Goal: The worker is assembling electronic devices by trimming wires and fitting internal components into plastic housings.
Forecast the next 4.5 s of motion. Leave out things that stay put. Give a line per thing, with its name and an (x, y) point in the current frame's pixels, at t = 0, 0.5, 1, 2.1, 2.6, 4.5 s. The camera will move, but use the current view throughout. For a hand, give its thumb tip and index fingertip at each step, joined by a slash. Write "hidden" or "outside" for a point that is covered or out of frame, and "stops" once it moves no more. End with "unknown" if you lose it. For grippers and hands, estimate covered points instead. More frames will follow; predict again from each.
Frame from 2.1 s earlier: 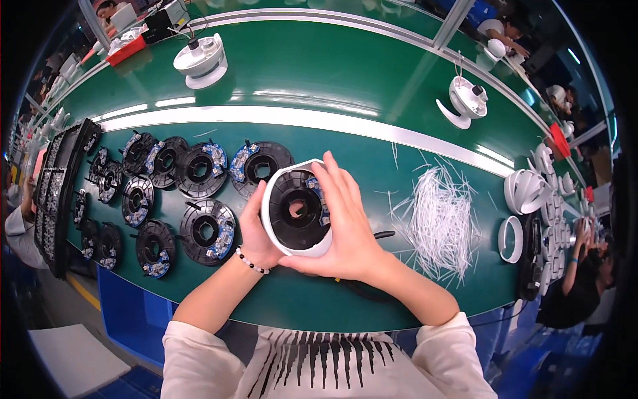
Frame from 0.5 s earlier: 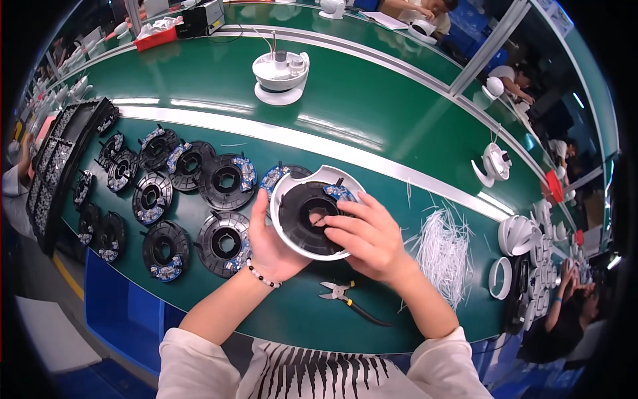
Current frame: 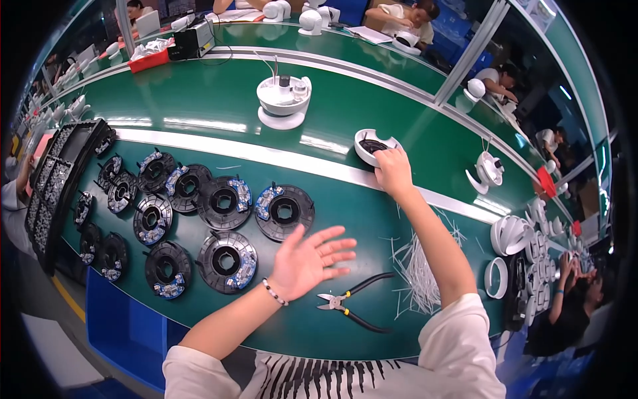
white housing with black disc fitted: (376, 149) (497, 196) stops
black and yellow cutting pliers: (346, 302) (346, 302) (367, 279) (339, 83) (364, 84) (421, 135)
left hand: (299, 221)/(343, 230) (305, 233)/(337, 237) (302, 230)/(334, 237) (328, 243)/(352, 251) (327, 243)/(351, 252) (320, 238)/(342, 248)
right hand: (379, 168)/(377, 160) (375, 341)/(362, 287) (398, 285)/(387, 264) (361, 86)/(348, 75) (385, 88)/(379, 76) (429, 152)/(436, 138)

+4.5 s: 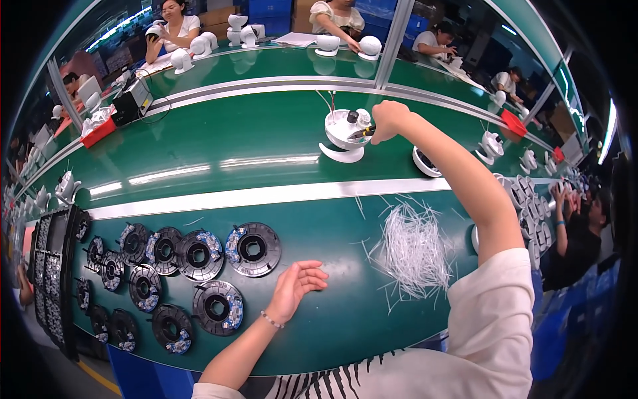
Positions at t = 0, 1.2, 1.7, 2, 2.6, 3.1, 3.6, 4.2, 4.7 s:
black and yellow cutting pliers: (366, 131) (401, 131) (460, 253) (382, 317) (346, 325) (340, 333) stops
white plastic ring housing: (476, 239) (476, 239) (476, 239) (476, 239) (476, 239) (476, 239) (476, 239) (430, 210) (303, 281)
black disc with blue circuit board: (252, 249) (252, 249) (252, 249) (252, 249) (252, 249) (252, 249) (227, 240) (292, 232) (251, 232)
left hand: (294, 261)/(319, 263) (299, 260)/(322, 263) (306, 254)/(328, 256) (297, 251)/(316, 250) (256, 244)/(279, 240) (246, 237)/(245, 230) (232, 230)/(247, 208) (282, 247)/(270, 234) (243, 248)/(234, 235)
right hand: (379, 144)/(383, 127) (418, 142)/(419, 134) (465, 266)/(474, 242) (391, 320)/(397, 299) (349, 331)/(355, 309) (360, 333)/(364, 310) (460, 234)/(471, 231) (439, 248)/(442, 244) (325, 275)/(335, 268)

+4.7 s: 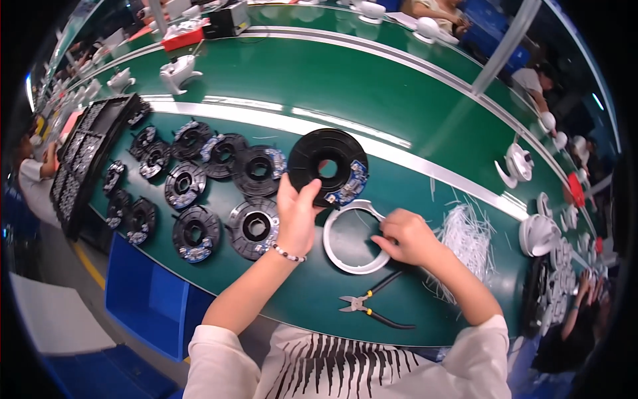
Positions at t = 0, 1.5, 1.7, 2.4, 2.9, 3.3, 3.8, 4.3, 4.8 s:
white plastic ring housing: (357, 237) (391, 205) (390, 201) (356, 218) (357, 218) (357, 202) (352, 181) (415, 125) (455, 146)
black disc with blue circuit board: (327, 168) (356, 198) (369, 204) (356, 220) (356, 221) (356, 204) (348, 182) (410, 125) (453, 145)
left hand: (316, 178)/(310, 163) (356, 224)/(352, 196) (358, 245)/(366, 204) (305, 188)/(359, 191) (318, 192)/(358, 196) (319, 186)/(357, 186) (307, 179)/(353, 183) (308, 179)/(347, 186) (329, 193)/(360, 198)
right hand: (379, 241)/(391, 238) (376, 225)/(419, 171) (357, 237)/(410, 165) (338, 263)/(366, 183) (336, 257)/(372, 186) (330, 251)/(371, 181) (374, 216)/(363, 198) (387, 145)/(394, 134) (552, 225)/(556, 230)

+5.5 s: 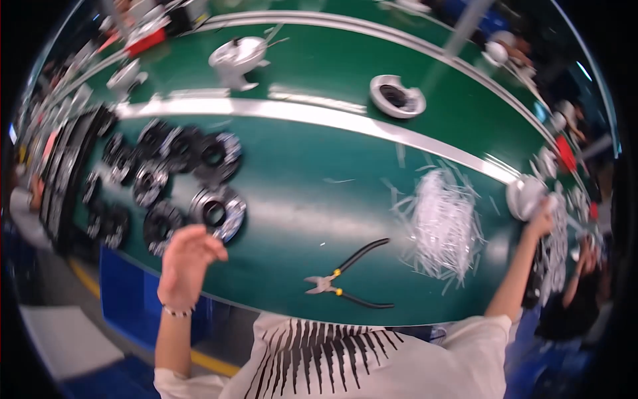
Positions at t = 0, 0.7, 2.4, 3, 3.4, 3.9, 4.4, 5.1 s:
black and yellow cutting pliers: (339, 283) (339, 283) (339, 283) (339, 283) (339, 283) (339, 283) (339, 283) (416, 161)
white plastic ring housing: (543, 204) (357, 231) (337, 206) (327, 212) (324, 203) (295, 82) (409, 91) (409, 91)
black disc with blue circuit board: (216, 212) (260, 236) (339, 206) (329, 211) (325, 203) (292, 80) (410, 91) (410, 91)
left hand: (175, 268)/(205, 223) (255, 225)/(239, 203) (296, 177)/(344, 183) (312, 198)/(341, 195) (304, 194)/(331, 188) (258, 151)/(311, 154) (289, 156)/(331, 170) (281, 163)/(318, 177)
right hand: (547, 199)/(544, 201) (350, 272)/(362, 267) (323, 250)/(363, 171) (319, 252)/(353, 174) (309, 241)/(350, 174) (309, 106)/(302, 96) (334, 122)/(330, 97) (440, 176)/(442, 152)

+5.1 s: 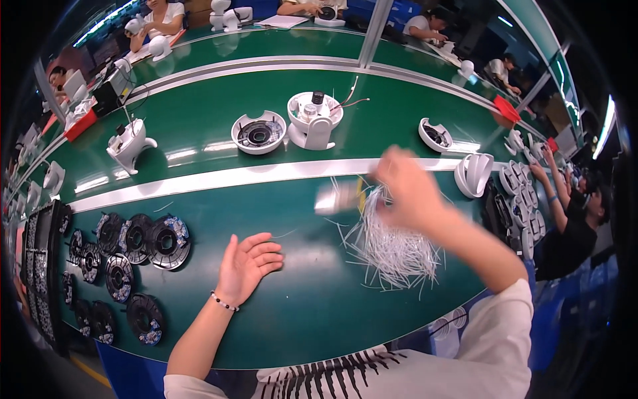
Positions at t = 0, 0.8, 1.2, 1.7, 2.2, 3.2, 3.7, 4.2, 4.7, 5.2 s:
black and yellow cutting pliers: (354, 198) (373, 99) (382, 107) (411, 130) (450, 132) (218, 93) (234, 111) (248, 108) (266, 109) (294, 102)
right hand: (383, 200)/(378, 178) (394, 108)/(394, 94) (399, 116)/(401, 106) (410, 141)/(420, 136) (439, 134)/(444, 136) (243, 95)/(242, 80) (261, 109)/(268, 94) (274, 107)/(285, 94) (295, 108)/(304, 94) (327, 99)/(323, 91)

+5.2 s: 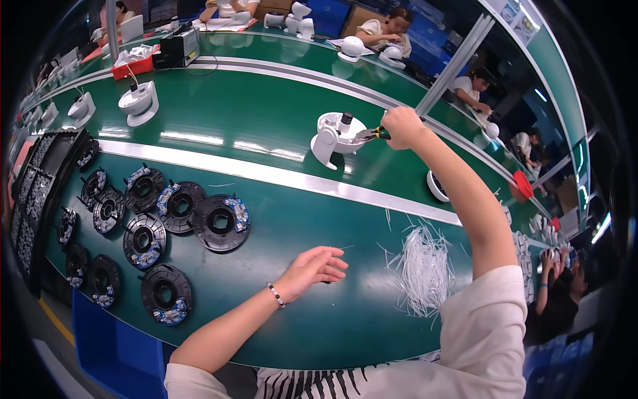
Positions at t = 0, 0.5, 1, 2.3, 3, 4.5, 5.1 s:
black and yellow cutting pliers: (374, 134) (388, 145) (442, 176) (362, 301) (356, 304) (362, 325) (324, 322)
left hand: (328, 251)/(341, 254) (323, 251)/(336, 252) (323, 245)/(333, 244) (329, 139)/(325, 117) (349, 149)/(350, 145) (325, 231)/(325, 226) (178, 218)/(180, 174)
right hand: (396, 139)/(395, 132) (404, 148)/(400, 136) (436, 184)/(444, 170) (357, 315)/(350, 300) (354, 318)/(344, 301) (360, 343)/(347, 326) (322, 342)/(324, 312)

